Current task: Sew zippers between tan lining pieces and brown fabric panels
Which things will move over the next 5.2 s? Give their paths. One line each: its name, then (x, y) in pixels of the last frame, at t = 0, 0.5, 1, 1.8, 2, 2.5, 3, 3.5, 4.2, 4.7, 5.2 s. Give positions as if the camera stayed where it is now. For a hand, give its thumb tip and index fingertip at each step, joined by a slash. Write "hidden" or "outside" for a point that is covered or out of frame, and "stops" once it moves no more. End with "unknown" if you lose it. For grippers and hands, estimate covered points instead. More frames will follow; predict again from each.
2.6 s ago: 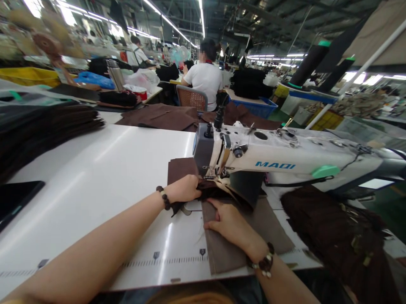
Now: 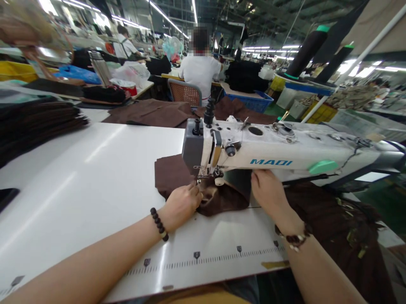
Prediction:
brown fabric panel with zipper and tan lining: (213, 193) (221, 194) (228, 195) (227, 197) (223, 192) (209, 188) (226, 194) (227, 196) (225, 194) stops
left hand: (198, 199)/(197, 203) (195, 197)/(194, 203) (206, 239)/(200, 206) (198, 228)/(194, 200) (198, 215)/(198, 197) (200, 202)/(201, 194) (201, 223)/(200, 197) (199, 217)/(201, 197) (202, 212)/(200, 192) stops
right hand: (249, 176)/(242, 170) (248, 188)/(246, 188) (208, 203)/(206, 201) (208, 209)/(200, 197) (207, 209)/(202, 199) unknown

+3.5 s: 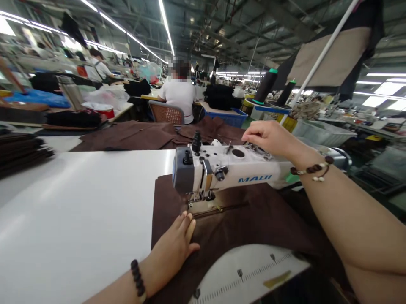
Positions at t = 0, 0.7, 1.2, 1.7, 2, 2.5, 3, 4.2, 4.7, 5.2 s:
left hand: (196, 246)/(196, 222) (198, 240)/(195, 216) (201, 237)/(192, 215) (200, 239)/(193, 213) (198, 241)/(195, 212) (198, 239)/(194, 212) (196, 234)/(195, 210) stops
right hand: (244, 137)/(245, 142) (251, 113)/(253, 115) (202, 221)/(196, 213) (204, 221)/(195, 209) (204, 221)/(194, 211) (205, 221)/(194, 211) (203, 220)/(194, 209) (245, 129)/(239, 126) (254, 129)/(260, 133) (243, 204)/(226, 184)

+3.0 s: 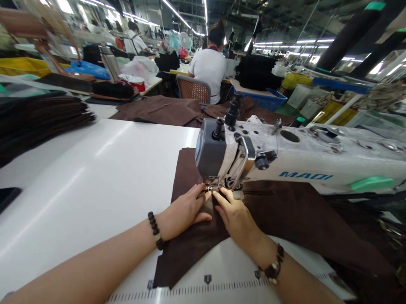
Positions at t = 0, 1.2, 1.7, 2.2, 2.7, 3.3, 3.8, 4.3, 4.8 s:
right hand: (220, 205)/(212, 192) (300, 102)/(289, 99) (316, 103)/(320, 112) (302, 212)/(274, 175) (220, 209)/(214, 191) (219, 206)/(213, 191) (218, 204)/(212, 190) stops

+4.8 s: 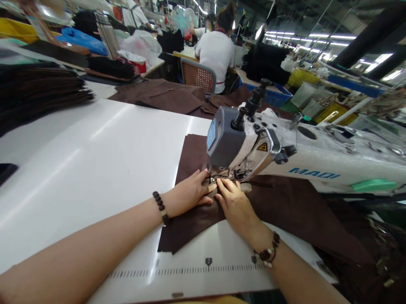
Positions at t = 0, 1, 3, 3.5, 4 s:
brown fabric panel with zipper and tan lining: (242, 193) (229, 224) hidden hidden (231, 254)
right hand: (218, 194)/(215, 180) (227, 209)/(218, 191) unknown

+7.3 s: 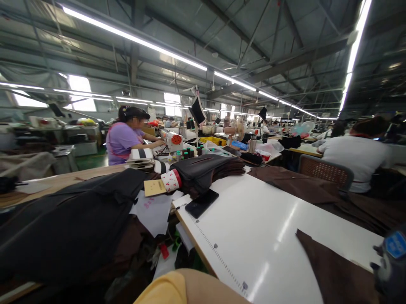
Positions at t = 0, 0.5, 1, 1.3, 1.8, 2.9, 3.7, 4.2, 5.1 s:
brown fabric panel with zipper and tan lining: (343, 283) (341, 289) outside outside outside outside outside outside outside
left hand: outside/(277, 299) (211, 284)/(227, 255) outside outside outside outside outside outside outside

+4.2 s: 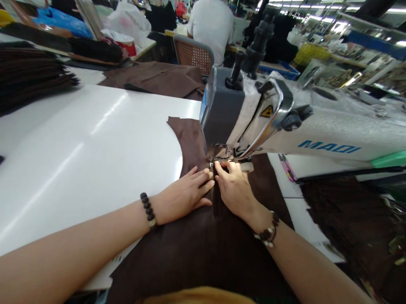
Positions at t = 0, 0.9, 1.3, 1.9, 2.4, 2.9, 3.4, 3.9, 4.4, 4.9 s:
brown fabric panel with zipper and tan lining: (217, 193) (218, 186) (217, 175) (217, 167) (216, 163) (216, 161) (216, 160) (216, 161) (225, 169) (225, 172)
left hand: (212, 204)/(216, 185) (211, 229)/(214, 207) (211, 214)/(214, 195) (211, 192)/(215, 180) (213, 199)/(215, 178) (214, 192)/(215, 173) (214, 190)/(215, 171) (213, 189)/(214, 173) (197, 168)/(201, 169) (212, 195)/(207, 171)
right hand: (217, 176)/(214, 164) (223, 206)/(217, 185) (222, 192)/(217, 173) (219, 175)/(216, 167) (219, 172)/(217, 170) (223, 168)/(217, 169) (224, 166)/(218, 170) (220, 166)/(216, 169) (216, 191)/(223, 172) (235, 179)/(233, 163)

